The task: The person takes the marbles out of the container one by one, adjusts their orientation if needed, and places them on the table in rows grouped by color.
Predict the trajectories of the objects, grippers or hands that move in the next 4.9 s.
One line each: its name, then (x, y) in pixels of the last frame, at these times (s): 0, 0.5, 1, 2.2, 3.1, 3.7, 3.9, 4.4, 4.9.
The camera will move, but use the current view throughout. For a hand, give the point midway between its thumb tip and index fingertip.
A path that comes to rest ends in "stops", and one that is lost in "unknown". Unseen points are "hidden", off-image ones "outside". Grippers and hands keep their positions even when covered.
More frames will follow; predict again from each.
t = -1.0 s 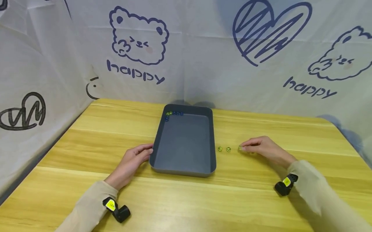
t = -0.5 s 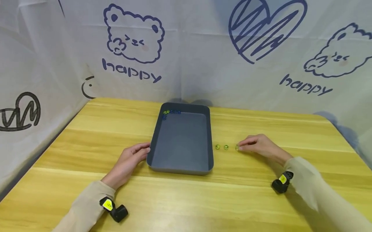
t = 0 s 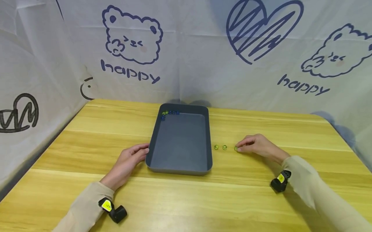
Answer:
right hand: (232, 147) (233, 146) (233, 147) (232, 146) (234, 141) (235, 128) (236, 117) (218, 96) (195, 94)

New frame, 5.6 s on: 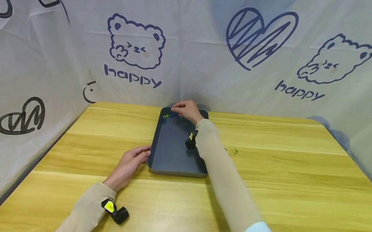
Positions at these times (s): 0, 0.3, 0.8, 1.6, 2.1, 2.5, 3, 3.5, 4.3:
green glass marble: (164, 117) (164, 117) (164, 117) (165, 118) (164, 118) (165, 117) (167, 113) (170, 108) (199, 98)
right hand: (171, 109) (166, 113) (164, 114) (164, 116) (164, 117) (164, 116) (166, 112) (170, 107) (197, 98)

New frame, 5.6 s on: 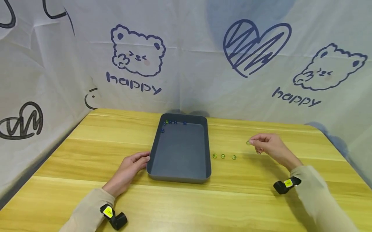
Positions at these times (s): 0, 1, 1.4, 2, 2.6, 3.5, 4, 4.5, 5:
green glass marble: (248, 143) (245, 156) (244, 157) stops
right hand: (244, 141) (241, 153) (239, 155) (239, 156) (239, 156) (241, 156) (241, 153) (241, 139) (218, 118)

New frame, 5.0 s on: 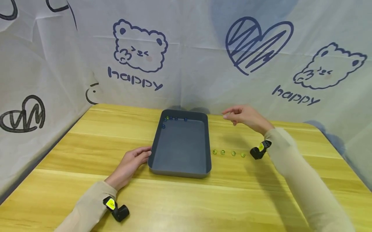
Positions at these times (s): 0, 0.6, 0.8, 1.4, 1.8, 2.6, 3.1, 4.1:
green glass marble: (167, 118) (167, 118) (167, 118) (167, 118) (167, 118) (167, 119) (166, 120) (190, 96)
right hand: (219, 115) (188, 103) (177, 107) (168, 114) (167, 117) (166, 119) (164, 121) (188, 98)

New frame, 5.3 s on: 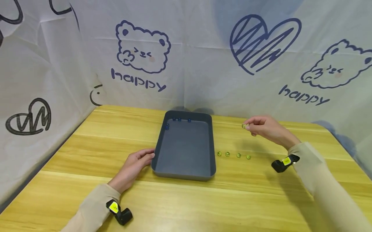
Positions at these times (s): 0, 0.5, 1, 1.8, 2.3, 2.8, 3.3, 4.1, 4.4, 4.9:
green glass marble: (244, 126) (260, 140) (263, 150) (259, 157) stops
right hand: (240, 126) (255, 140) (258, 150) (255, 155) stops

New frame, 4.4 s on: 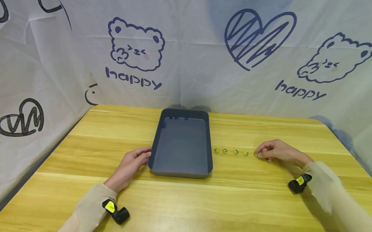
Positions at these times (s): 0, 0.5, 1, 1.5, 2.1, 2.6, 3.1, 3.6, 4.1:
right hand: (252, 152) (252, 151) (253, 149) (253, 131) (228, 116) (199, 109) (182, 106) (170, 115) (166, 118)

